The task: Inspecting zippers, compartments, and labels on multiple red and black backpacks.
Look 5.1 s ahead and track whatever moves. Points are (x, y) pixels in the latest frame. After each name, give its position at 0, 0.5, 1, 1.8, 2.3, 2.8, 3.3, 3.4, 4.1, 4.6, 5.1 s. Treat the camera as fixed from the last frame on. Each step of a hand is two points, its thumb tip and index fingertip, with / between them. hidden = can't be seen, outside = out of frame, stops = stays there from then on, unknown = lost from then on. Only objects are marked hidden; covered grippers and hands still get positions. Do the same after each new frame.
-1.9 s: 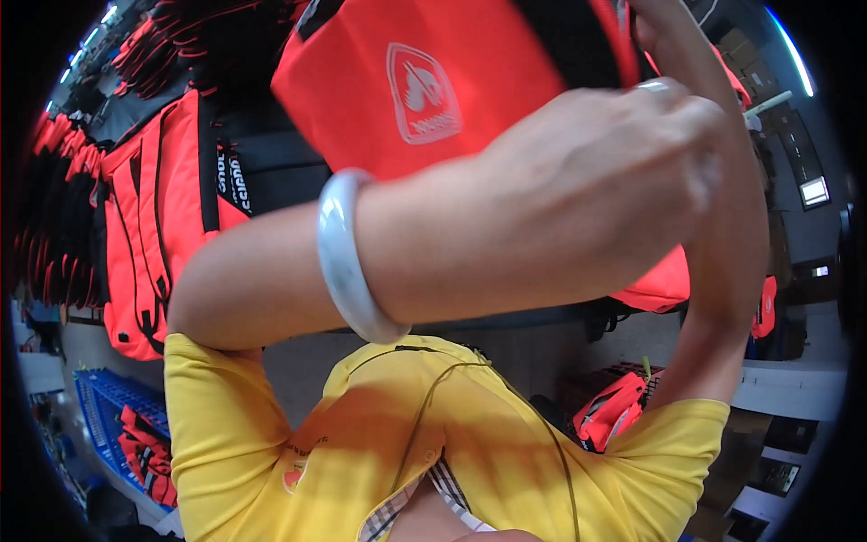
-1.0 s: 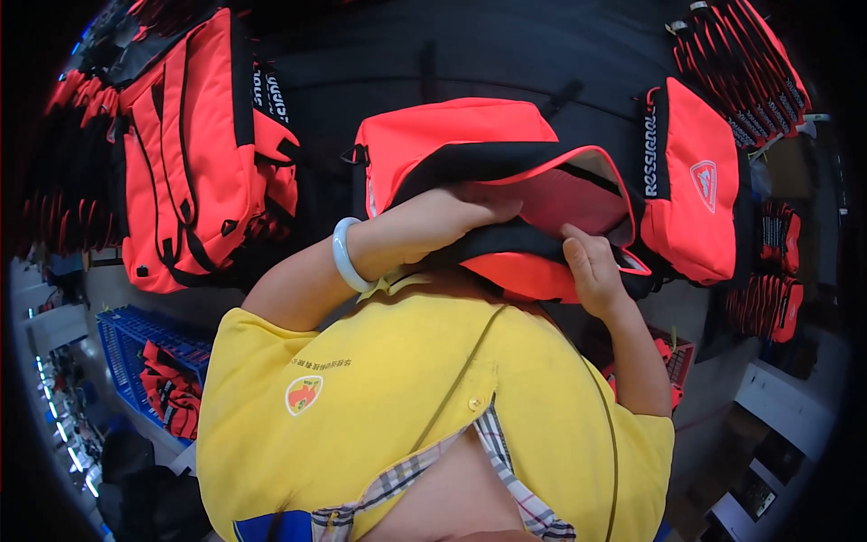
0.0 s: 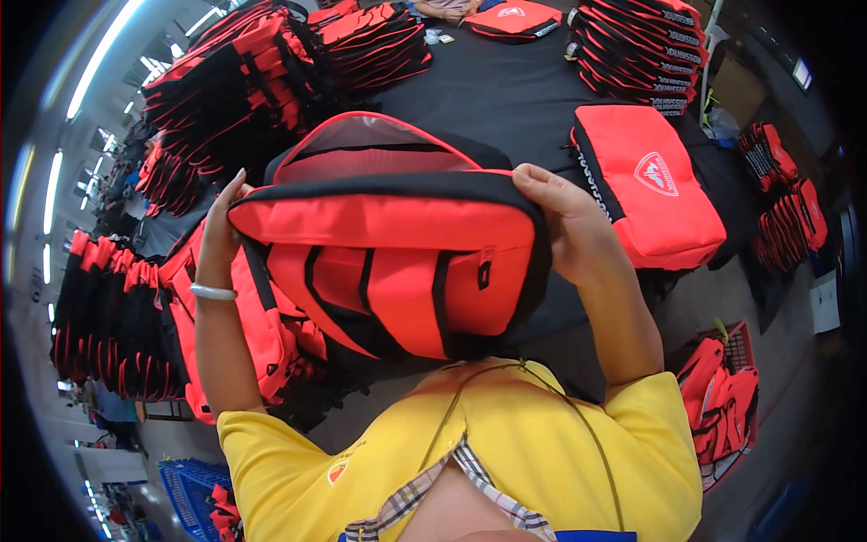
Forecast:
red and black Rossignol backpack: (400, 244) (449, 199) (400, 256) (395, 304) (407, 302) (394, 283) (477, 290) (476, 279) (480, 317) (476, 262) (492, 268)
left hand: (236, 171)/(250, 190) (366, 200)/(341, 144) (318, 233)/(323, 214) (357, 279)/(378, 258) (345, 293)/(357, 280) (434, 319)/(432, 305) (493, 316)/(497, 288) (504, 326)/(516, 294) (449, 293)/(460, 261) (323, 285)/(331, 271) (417, 246)/(399, 210)
right hand: (522, 172)/(520, 182) (555, 101)/(546, 98) (482, 134)/(475, 108) (438, 320)/(429, 312) (432, 345)/(413, 324) (450, 334)/(433, 309) (489, 199)/(479, 176) (469, 196)/(477, 182) (482, 205)/(489, 192) (575, 231)/(565, 213) (567, 252)/(553, 245)

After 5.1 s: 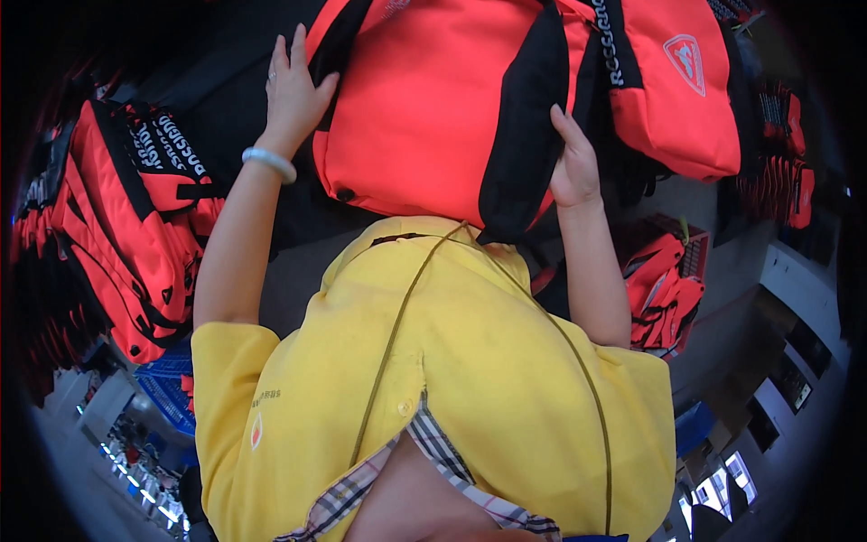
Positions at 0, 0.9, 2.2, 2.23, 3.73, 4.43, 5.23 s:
red and black Rossignol backpack: (440, 108) (408, 104) (376, 89) (378, 91) (343, 107) (344, 106) (353, 105)
left hand: (329, 73)/(300, 28) (325, 230)/(318, 227) (304, 256)/(295, 251) (310, 261)/(302, 256) (362, 256)/(366, 185) (359, 208)/(385, 177) (310, 188)/(319, 180)
right hand: (559, 110)/(541, 94) (522, 201)/(525, 204) (505, 204)/(510, 187) (493, 200)/(500, 183) (439, 192)/(412, 182) (388, 186)/(381, 205) (442, 177)/(412, 184)

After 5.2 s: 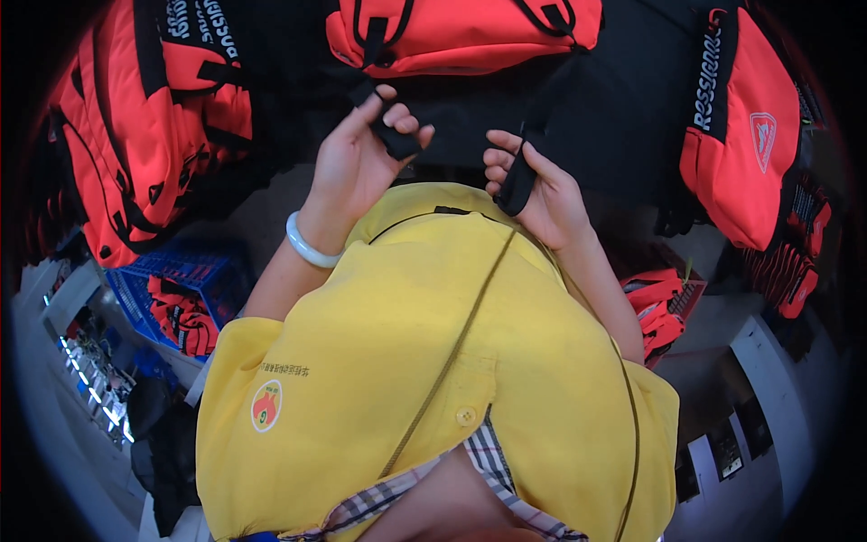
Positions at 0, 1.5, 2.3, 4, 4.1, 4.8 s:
red and black Rossignol backpack: (465, 30) (466, 26) (459, 77) (477, 59) (476, 57) hidden
left hand: (376, 102)/(390, 96) (366, 122)/(412, 128) (340, 153)/(318, 133) (358, 143)/(355, 142) (346, 135)/(340, 132) (413, 83)/(412, 65)
right hand: (529, 145)/(494, 139) (511, 187)/(480, 167) (575, 174)/(602, 152) (604, 150)/(588, 157) (617, 147)/(600, 151) unknown

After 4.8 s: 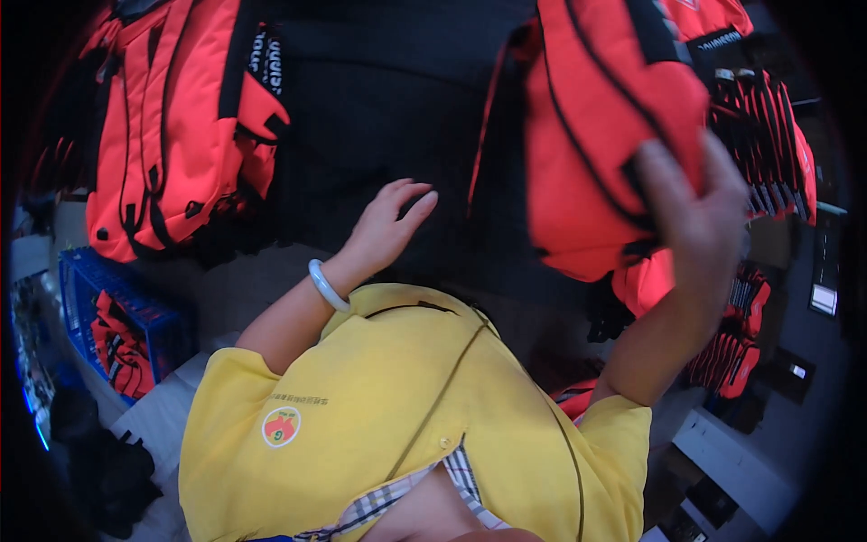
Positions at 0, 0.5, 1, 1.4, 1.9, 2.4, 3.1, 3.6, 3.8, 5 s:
red and black Rossignol backpack: (603, 129) (470, 161) (544, 189) (746, 281) (666, 225) (675, 224) (691, 237) stops
red and black Rossignol backpack: (169, 122) (169, 122) (169, 122) (169, 122) (169, 122) (169, 122) (117, 118) (388, 149) (428, 151) (486, 146)
left hand: (423, 201)/(419, 185) (369, 189)/(367, 194) (430, 236)/(445, 233) (680, 355)/(684, 330) (526, 253)/(521, 259) (271, 207)/(283, 204) (62, 195)/(52, 189) (394, 260)/(418, 212) (304, 209)/(311, 206) (447, 254)/(457, 233)
right hand: (625, 148)/(628, 127) (577, 207)/(588, 207) (637, 263)/(649, 269) (772, 394)/(772, 392) (699, 293)/(705, 295) (715, 298)/(724, 305) (482, 173)/(473, 143) (566, 136)/(557, 126) (553, 230)/(557, 224) (457, 265)/(454, 239)

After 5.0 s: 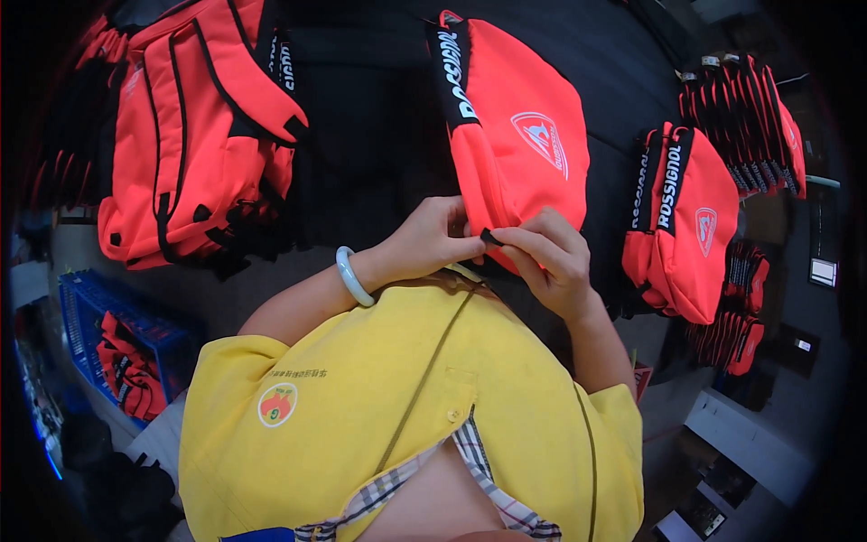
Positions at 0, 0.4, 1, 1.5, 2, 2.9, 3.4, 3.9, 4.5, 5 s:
red and black Rossignol backpack: (518, 142) (510, 137) (506, 157) (494, 169) (503, 156) (543, 154) (543, 169) (541, 173) (454, 171) (446, 183)
left hand: (490, 242)/(495, 223) (492, 237)/(490, 214) (447, 252)/(440, 239) (404, 194)/(388, 195) (417, 187)/(399, 182) (506, 147)/(538, 162) (513, 173)/(534, 184) (445, 162)/(476, 166) (304, 174)/(331, 176) (311, 195)/(329, 198)
right hand: (503, 250)/(503, 225) (504, 252)/(510, 236) (474, 127)/(473, 122) (486, 262)/(477, 264) (489, 261)/(478, 277) (544, 247)/(487, 252) (572, 257)/(510, 247) (598, 264)/(541, 231) (555, 264)/(523, 240) (557, 280)/(494, 268)

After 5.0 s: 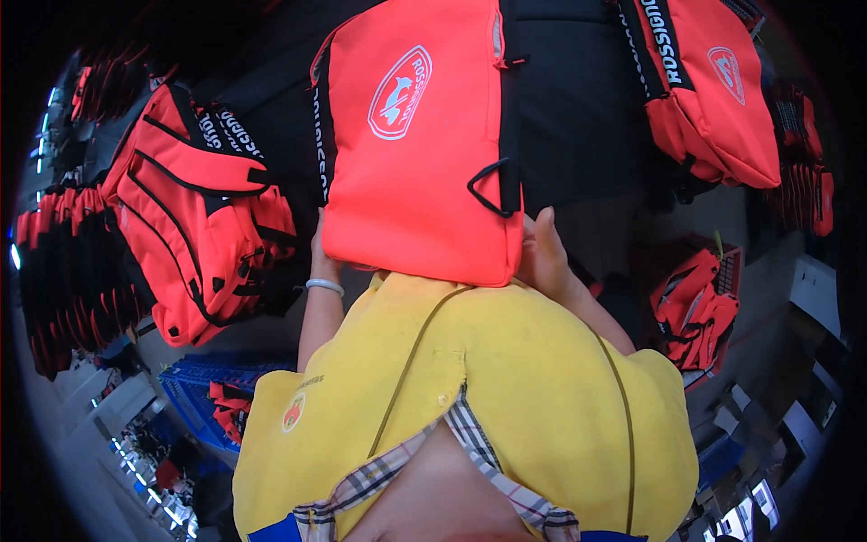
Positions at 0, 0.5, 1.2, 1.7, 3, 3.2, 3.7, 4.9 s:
red and black Rossignol backpack: (420, 142) (458, 125) (539, 96) (472, 35) outside outside (449, 58) (419, 138)
left hand: (319, 210)/(338, 203) (312, 214)/(338, 201) (337, 142)/(336, 125) (235, 79)/(261, 72) (289, 31)/(314, 30) (256, 19)/(286, 14) (229, 133)/(233, 99) (383, 203)/(366, 180)
right hand: (548, 200)/(468, 215) (632, 157)/(569, 125) (581, 146)/(569, 109) (631, 72)/(613, 60) (702, 56)/(703, 19) (656, 11)/outside (630, 111)/(612, 90) (525, 112)/(530, 94)

